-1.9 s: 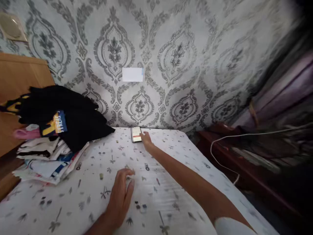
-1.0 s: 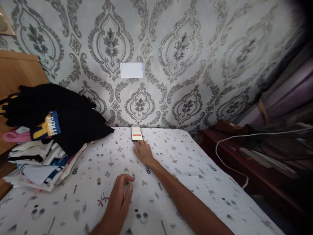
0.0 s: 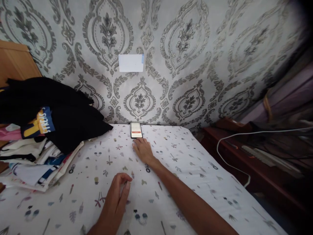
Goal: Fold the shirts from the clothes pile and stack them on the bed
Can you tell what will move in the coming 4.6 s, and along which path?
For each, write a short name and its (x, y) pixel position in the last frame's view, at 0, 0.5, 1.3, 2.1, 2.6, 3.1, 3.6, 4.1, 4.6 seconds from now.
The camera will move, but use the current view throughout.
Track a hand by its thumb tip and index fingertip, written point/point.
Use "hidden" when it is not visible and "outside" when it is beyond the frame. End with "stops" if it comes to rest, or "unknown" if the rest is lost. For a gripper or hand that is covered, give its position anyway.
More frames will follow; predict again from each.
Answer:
plain black shirt: (39, 91) (39, 91) (39, 91) (39, 91) (42, 94) (54, 99) (71, 105) (90, 169) (96, 167)
left hand: (128, 180)/(130, 182) (127, 180)/(130, 182) (127, 180)/(129, 182) (112, 165)/(115, 162) (39, 98)/(38, 92) unknown
right hand: (133, 144)/(133, 142) (134, 144)/(133, 142) (134, 144)/(133, 142) (140, 172)/(134, 169) (144, 188)/(138, 179) (145, 186)/(138, 178) (143, 186)/(138, 179) (141, 185)/(136, 179) (116, 159)/(112, 151)

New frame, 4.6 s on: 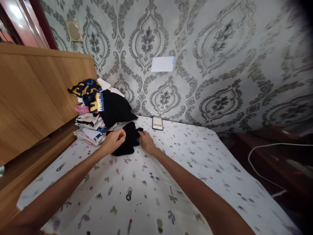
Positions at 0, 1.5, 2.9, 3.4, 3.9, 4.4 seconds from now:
plain black shirt: (128, 140) (150, 125) (153, 185) (150, 170) (144, 145) (156, 162)
left hand: (125, 138)/(125, 138) (120, 108)/(120, 104) (149, 137)/(147, 136) (139, 100)/(137, 99) unknown
right hand: (140, 139)/(138, 134) (250, 67)/(259, 76) (187, 181)/(189, 175) (192, 182)/(191, 184) outside/(228, 232) (220, 154)/(223, 152)

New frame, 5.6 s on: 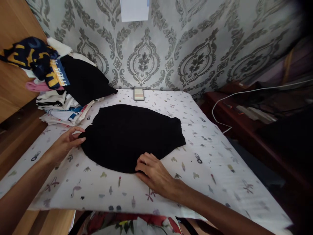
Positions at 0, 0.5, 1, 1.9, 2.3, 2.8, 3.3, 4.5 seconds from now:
plain black shirt: (131, 136) (128, 137) (130, 137) (129, 140) (126, 140) (126, 141) (128, 143) (129, 142)
right hand: (135, 172)/(136, 173) (136, 177)/(134, 173) (139, 173)/(138, 173) (157, 140)/(154, 132) (176, 122)/(172, 115) (182, 121)/(177, 116) (140, 111)/(138, 109) (141, 106)/(141, 104)

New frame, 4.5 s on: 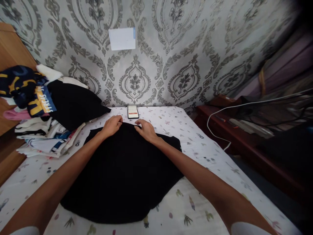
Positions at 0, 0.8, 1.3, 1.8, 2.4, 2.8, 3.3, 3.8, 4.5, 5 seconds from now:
plain black shirt: (123, 171) (121, 171) (122, 170) (121, 169) (123, 164) (124, 165) (120, 169) (118, 168) (122, 170) (121, 168)
left hand: (121, 123)/(122, 123) (114, 126)/(110, 128) (109, 123)/(108, 124) unknown
right hand: (135, 127)/(135, 125) (139, 125)/(139, 125) (139, 125)/(134, 120) (142, 133)/(139, 129) (161, 146)/(157, 139) (151, 209)/(147, 202) (149, 214)/(148, 210) (185, 158)/(182, 154) (187, 159)/(189, 157) (138, 130)/(140, 125)

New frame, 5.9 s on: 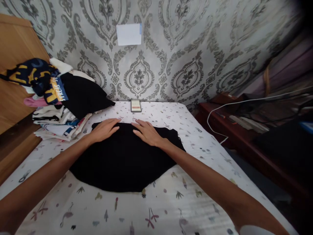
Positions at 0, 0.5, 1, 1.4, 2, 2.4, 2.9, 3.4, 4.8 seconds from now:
plain black shirt: (125, 155) (128, 154) (129, 148) (131, 144) (132, 144) (132, 144) (127, 143) (127, 143) (130, 145)
left hand: (117, 128)/(119, 122) (105, 174)/(105, 169) (97, 168)/(101, 166) (104, 149)/(101, 150) (87, 144)/(83, 147) (81, 152)/(81, 147) (102, 163)/(107, 147) (133, 168)/(141, 152) (159, 134)/(162, 133)
right hand: (135, 132)/(132, 125) (138, 185)/(135, 171) (141, 174)/(139, 177) (139, 151)/(141, 154) (141, 153)/(141, 153) (141, 153)/(140, 152) (145, 155)/(142, 148) (153, 162)/(149, 154) (184, 145)/(182, 141)

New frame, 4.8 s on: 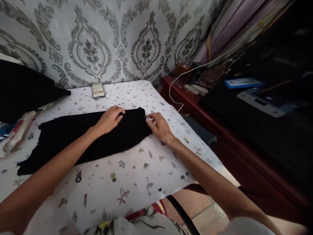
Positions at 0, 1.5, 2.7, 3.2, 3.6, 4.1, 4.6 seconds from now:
plain black shirt: (93, 137) (92, 136) (79, 140) (81, 139) (80, 139) (109, 136) (93, 142)
left hand: (123, 117)/(126, 115) (118, 128)/(115, 119) (101, 128)/(100, 118) (103, 129)/(100, 120) (103, 128)/(101, 120) (127, 124)/(124, 115) (75, 118)/(91, 124)
right hand: (147, 121)/(146, 117) (136, 116)/(138, 115) (104, 124)/(101, 116) (114, 124)/(119, 122) (105, 123)/(106, 121) (126, 115)/(127, 112) (83, 126)/(88, 117)

